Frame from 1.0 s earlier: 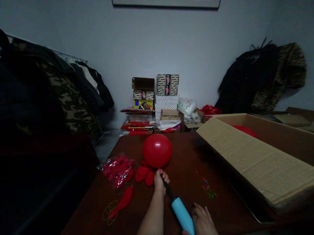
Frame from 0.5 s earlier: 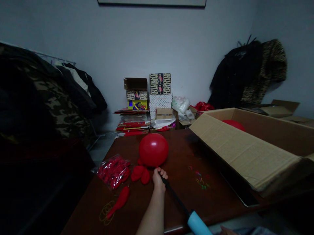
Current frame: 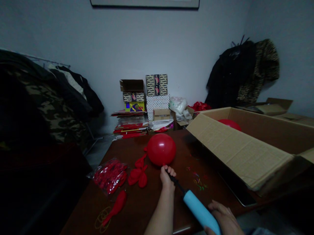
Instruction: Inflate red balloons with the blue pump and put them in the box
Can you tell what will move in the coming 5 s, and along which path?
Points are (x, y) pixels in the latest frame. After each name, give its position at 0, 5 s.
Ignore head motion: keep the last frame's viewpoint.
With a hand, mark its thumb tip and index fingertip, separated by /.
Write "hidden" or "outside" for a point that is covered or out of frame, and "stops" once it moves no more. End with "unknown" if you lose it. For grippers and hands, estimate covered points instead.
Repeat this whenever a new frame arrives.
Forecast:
inflated red balloon: (161, 149) (146, 141)
left hand: (166, 165)/(166, 170) (156, 154)/(156, 161)

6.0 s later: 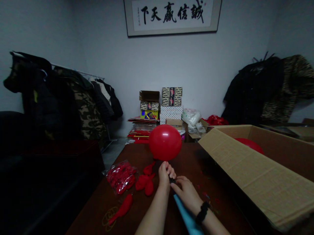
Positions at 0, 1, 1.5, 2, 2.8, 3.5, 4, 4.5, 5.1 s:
inflated red balloon: (165, 142) (145, 146) (149, 147) (161, 150) (181, 166) (179, 169) (169, 171) (170, 154) (181, 153)
blue balloon pump: (186, 214) (184, 213) (185, 213) (182, 207) stops
left hand: (167, 161)/(167, 168) (151, 166)/(150, 173) (152, 167)/(152, 174) (160, 163)/(162, 173) (168, 172)/(170, 173) (171, 173)/(173, 171) (162, 162)/(164, 163) (173, 165)/(176, 166) (188, 169)/(191, 168)
right hand: (173, 184)/(175, 185) (177, 183)/(180, 186) (176, 180)/(180, 179) (161, 174)/(156, 162) (173, 170)/(170, 170) (172, 172)/(168, 167) (205, 163)/(203, 162) (203, 178)/(205, 177) (200, 170)/(202, 168)

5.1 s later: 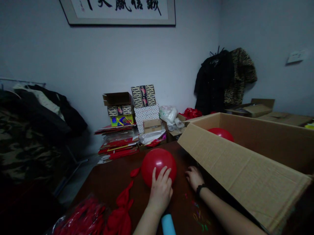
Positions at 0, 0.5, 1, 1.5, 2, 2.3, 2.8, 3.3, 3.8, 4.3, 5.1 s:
inflated red balloon: (158, 168) (158, 167) (150, 183) (147, 224) outside outside (138, 234) outside outside outside outside
left hand: (170, 186)/(173, 184) (169, 184)/(172, 182) (158, 185)/(161, 183) (150, 201)/(155, 202) (141, 205)/(146, 205) (141, 208)/(147, 207) (139, 208)/(146, 206) (139, 211)/(145, 208) (147, 208)/(152, 207) (149, 208)/(154, 208) (151, 209)/(154, 214)
right hand: (185, 175)/(186, 172) (182, 169)/(183, 170) (165, 181)/(163, 182) (157, 195)/(156, 194) (153, 200)/(154, 201) (151, 208)/(150, 207) (148, 205)/(146, 204) (153, 204)/(154, 207) (154, 202)/(156, 202) (156, 207)/(156, 210) (155, 204)/(158, 209)

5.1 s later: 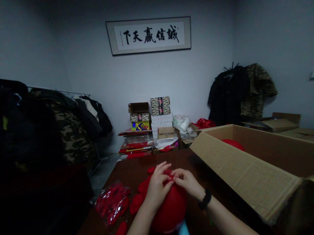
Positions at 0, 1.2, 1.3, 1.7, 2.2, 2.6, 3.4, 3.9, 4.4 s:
inflated red balloon: (169, 204) (169, 198) (168, 202) (171, 184) (171, 190) (175, 194) (183, 168) (184, 172) (183, 172)
left hand: (171, 181)/(174, 184) (170, 180)/(174, 181) (170, 180)/(174, 182) (173, 179)/(177, 180) (174, 179)/(177, 180) (171, 177)/(174, 179) (169, 179)/(172, 177) (168, 180)/(171, 183) (166, 178)/(170, 179)
right hand: (174, 180)/(176, 183) (174, 180)/(175, 182) (176, 180)/(176, 185) (178, 174)/(174, 170) (176, 172)/(174, 169) (173, 181)/(171, 175) (175, 177)/(172, 177) (173, 178)/(171, 180) (172, 177)/(170, 178)

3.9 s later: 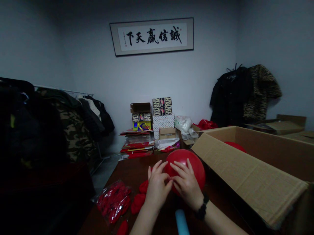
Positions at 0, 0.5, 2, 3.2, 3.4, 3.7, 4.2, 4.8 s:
inflated red balloon: (185, 172) (185, 173) (170, 175) (165, 186) (168, 204) (170, 180) (174, 209) (171, 205)
left hand: (169, 181)/(172, 183) (168, 179)/(171, 179) (160, 170)/(162, 175) (168, 188)/(168, 175) (168, 188)/(171, 180) (168, 184)/(170, 183) (169, 182)/(171, 184) (170, 182)/(173, 184)
right hand: (174, 178)/(172, 180) (173, 178)/(171, 179) (174, 185)/(170, 185) (171, 185)/(171, 185) (170, 186)/(171, 187) (171, 184)/(170, 185) (170, 184)/(171, 182) (175, 178)/(175, 182)

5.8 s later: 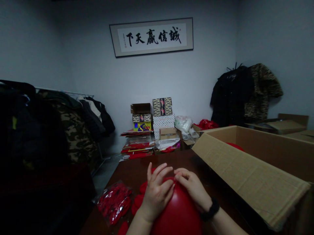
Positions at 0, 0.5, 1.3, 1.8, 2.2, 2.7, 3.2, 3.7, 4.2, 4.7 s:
inflated red balloon: (175, 210) (175, 209) (179, 205) (181, 215) (183, 210) (180, 209) (182, 198) (180, 181) (182, 174) (174, 190)
left hand: (172, 184)/(176, 185) (171, 185)/(173, 186) (175, 186)/(180, 186) (174, 186)/(178, 187) (177, 188)/(181, 189) (175, 187)/(180, 188) (172, 185)/(177, 184) (172, 182)/(174, 179) (169, 180)/(173, 181) (168, 180)/(170, 182)
right hand: (175, 177)/(175, 181) (183, 174)/(186, 184) (184, 173)/(180, 170) (192, 185)/(191, 188) (186, 171)/(188, 173) (183, 170)/(179, 171) (179, 189)/(176, 171) (180, 182)/(178, 181) stops

